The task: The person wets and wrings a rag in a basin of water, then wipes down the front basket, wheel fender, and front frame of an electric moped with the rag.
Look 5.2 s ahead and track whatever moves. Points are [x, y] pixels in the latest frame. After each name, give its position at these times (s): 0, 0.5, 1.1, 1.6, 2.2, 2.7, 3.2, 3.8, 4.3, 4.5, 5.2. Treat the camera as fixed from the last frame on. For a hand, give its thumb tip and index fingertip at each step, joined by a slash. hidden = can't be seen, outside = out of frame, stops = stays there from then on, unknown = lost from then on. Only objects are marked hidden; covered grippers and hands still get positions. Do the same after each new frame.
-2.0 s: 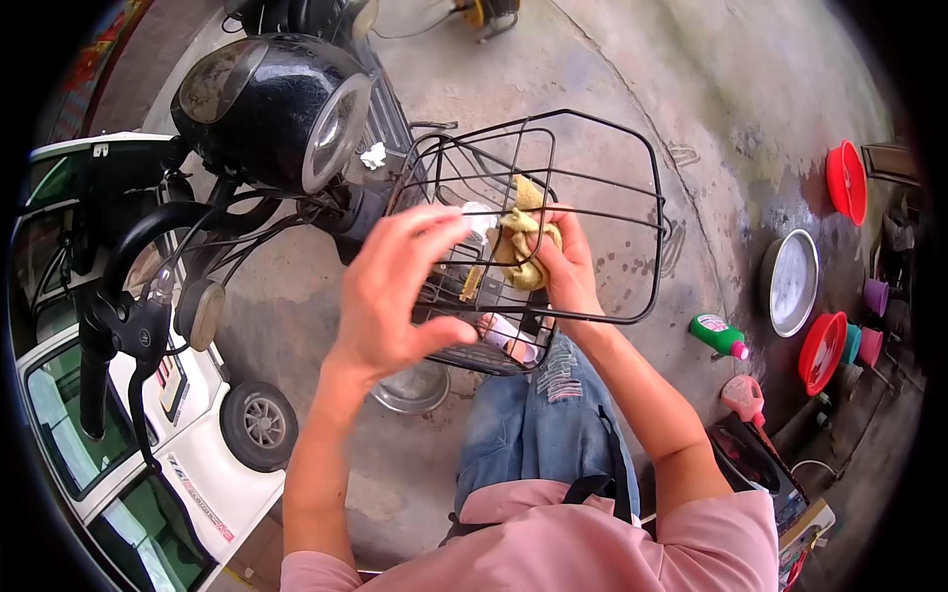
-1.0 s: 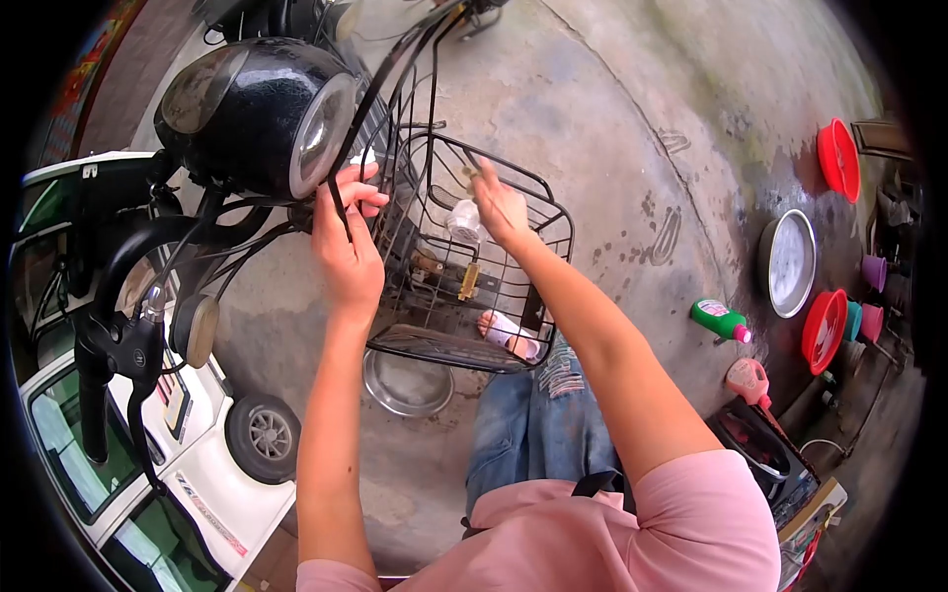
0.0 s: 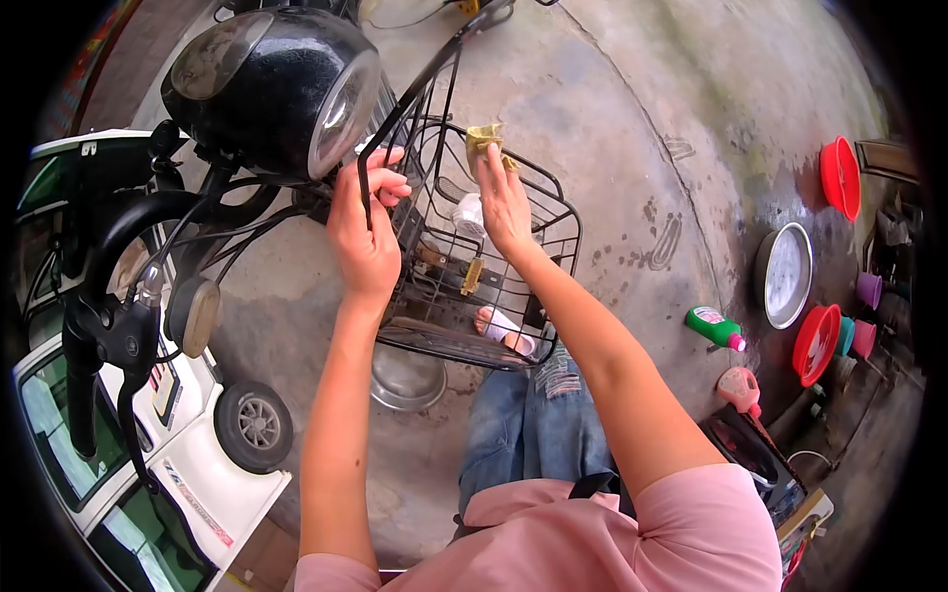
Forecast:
yellow rag: [484, 145] [490, 159] [540, 212] [542, 182] [545, 311] [494, 287] [433, 338] [410, 319] [486, 340] [486, 327] [493, 338]
black wire basket lid: [419, 96] [422, 97] [422, 99] [414, 106] [406, 138] [347, 161] [348, 172] [384, 173] stops
left hand: [375, 182]/[395, 176] [374, 190]/[397, 187] [371, 192]/[393, 188] [373, 190]/[396, 187] [371, 202]/[394, 190] [363, 193]/[377, 180] [359, 191]/[368, 177] stops
right hand: [494, 194]/[483, 160] [503, 189]/[507, 164] [561, 227]/[551, 194] [559, 195]/[566, 189] [541, 328]/[563, 337] [498, 317]/[514, 319] [468, 363]/[459, 346] [438, 330]/[433, 316] [501, 355]/[495, 342] [499, 341]/[490, 326] [502, 353]/[502, 342]

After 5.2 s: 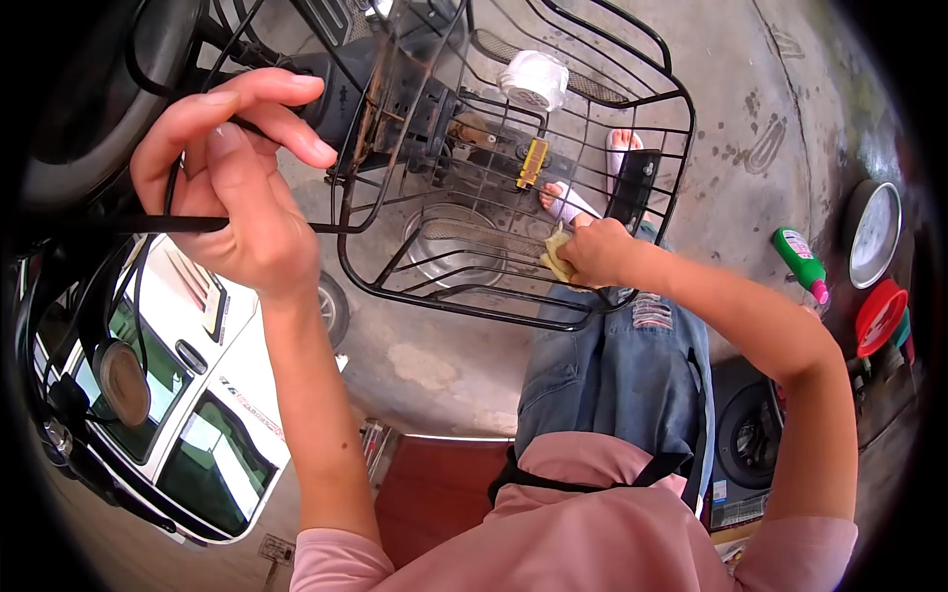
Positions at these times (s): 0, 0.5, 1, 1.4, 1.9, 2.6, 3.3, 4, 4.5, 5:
yellow rag: [558, 255] [473, 233] [585, 193] [594, 204] [574, 218] [587, 227] [660, 163] [588, 131] [571, 161] [539, 212]
black wire basket lid: [252, 67] [258, 69] [230, 152] [206, 210] hidden hidden [224, 187] [201, 192] [192, 190] [187, 192]
left hand: [227, 128]/[211, 92] [228, 125]/[213, 80] [219, 130]/[216, 85] [207, 141]/[210, 115] [206, 143]/[225, 103] [210, 140]/[232, 99] [207, 138]/[231, 111] [217, 142]/[220, 111] stops
right hand: [569, 279]/[569, 260] [499, 255]/[498, 235] [616, 205]/[609, 188] [611, 196]/[612, 195] [583, 219]/[584, 221] [603, 270]/[604, 265] [654, 145]/[657, 138] [611, 125]/[602, 127] [579, 155]/[585, 154] [558, 211]/[559, 206]

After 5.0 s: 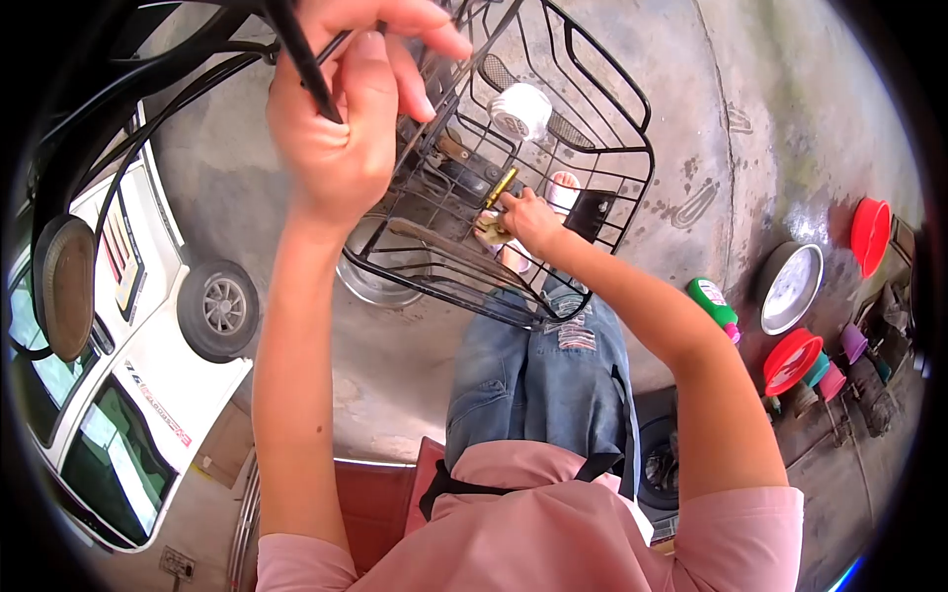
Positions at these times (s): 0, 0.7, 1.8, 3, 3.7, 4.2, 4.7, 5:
yellow rag: [495, 229] [505, 245] [457, 132] [425, 163] [401, 190] [404, 176] [415, 128] [457, 114]
black wire basket lid: [308, 59] outside outside outside outside outside outside outside
small white jar: [520, 112] [520, 112] [529, 110] [562, 141] stops
small yellow rectangular item: [501, 186] [566, 176] stops
left hand: [380, 33]/[422, 5] [392, 27]/[427, 7] [394, 26]/[425, 4] [391, 31]/[415, 1] [383, 46]/[407, 15] outside outside outside
right hand: [513, 231]/[513, 227] [510, 251]/[507, 244] [481, 144]/[475, 128] [416, 175]/[432, 152] [393, 204]/[390, 188] [415, 177]/[402, 172] [432, 131]/[426, 117] [464, 112]/[466, 103]

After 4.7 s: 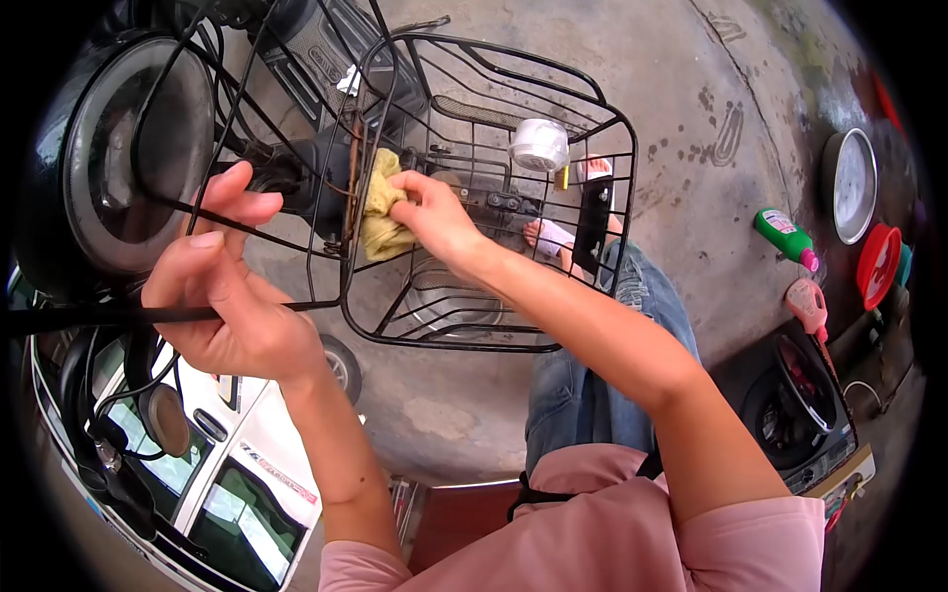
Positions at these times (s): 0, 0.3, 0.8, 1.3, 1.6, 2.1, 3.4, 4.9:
yellow rag: [382, 210] [421, 174] [412, 123] [427, 98] [443, 116] [471, 107] [691, 123] [415, 51]
black wire basket lid: [200, 141] [185, 128] [137, 202] [139, 169] [115, 207] [139, 217] [177, 190] [171, 185]
left hand: [209, 241]/[195, 225] [221, 252]/[215, 250] [213, 392]/[193, 406] [262, 338]/[248, 348] [254, 384]/[242, 397] [268, 385]/[252, 395] [284, 368]/[272, 372] [280, 354]/[269, 356]
right hand: [395, 208]/[389, 194] [424, 171]/[427, 158] [414, 124]/[417, 113] [439, 117]/[439, 101] [459, 139]/[455, 129] [487, 90]/[479, 91] [672, 140]/[672, 131] [429, 86]/[431, 39]

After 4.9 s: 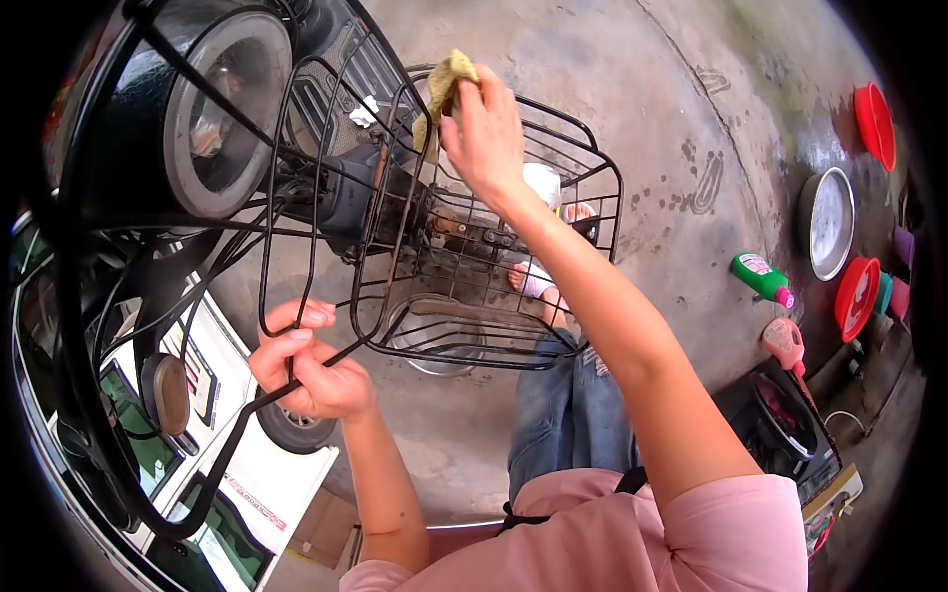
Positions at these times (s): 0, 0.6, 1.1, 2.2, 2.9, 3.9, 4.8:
yellow rag: [446, 89] [523, 128] [613, 219] [462, 302] [425, 297] [534, 247] [627, 421]
black wire basket lid: [230, 155] [231, 166] [246, 199] [232, 204] [237, 196] [313, 262] [496, 344]
left hand: [301, 337]/[295, 334] [300, 335]/[295, 328] [299, 335]/[291, 328] [298, 333]/[291, 324] [296, 328]/[287, 320] [317, 326]/[312, 320] [552, 381]/[546, 368]
right hand: [453, 122]/[461, 81] [542, 169]/[546, 140] [604, 270]/[620, 269] [442, 295]/[439, 286] [421, 298]/[421, 291] [552, 251]/[554, 243] [648, 416]/[636, 415]

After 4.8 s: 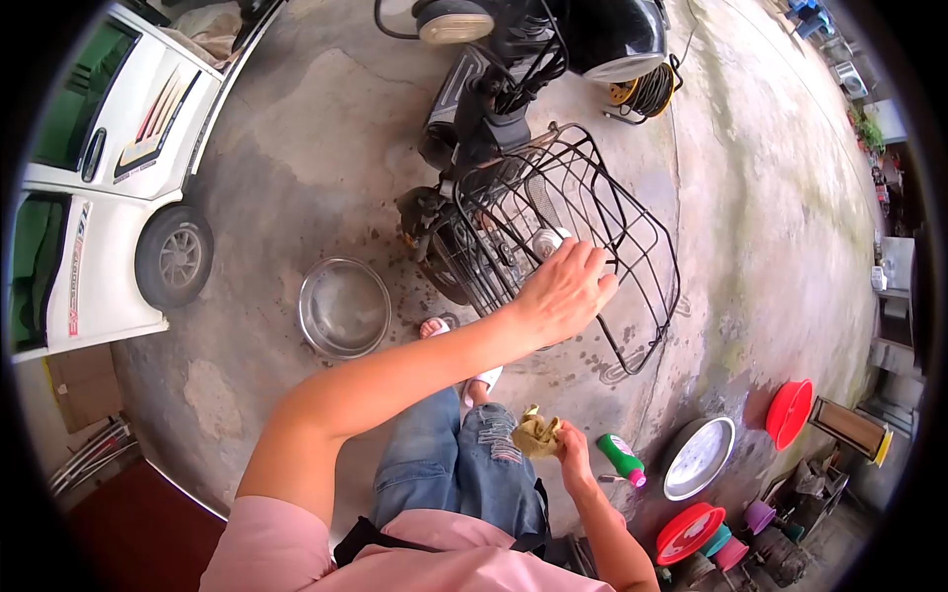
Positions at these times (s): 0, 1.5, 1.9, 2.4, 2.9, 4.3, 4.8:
yellow rag: [536, 434] [405, 319] [548, 262] [337, 363] [375, 286] [335, 302] [334, 317]
black wire basket lid: [585, 244] [631, 149] [650, 166] [611, 182] [632, 196] [522, 270] [522, 270]
left hand: [597, 289]/[596, 281] [426, 289]/[453, 288] [552, 199]/[583, 218] [358, 331]/[385, 332] [399, 244]/[414, 203] [302, 336]/[308, 338] [322, 308]/[335, 309]
right hand: [559, 434]/[546, 433] [721, 115]/[723, 139] [747, 231]/[752, 216] [731, 262]/[736, 266] [750, 251]/[750, 262] [356, 300]/[360, 285] [330, 307]/[332, 302]

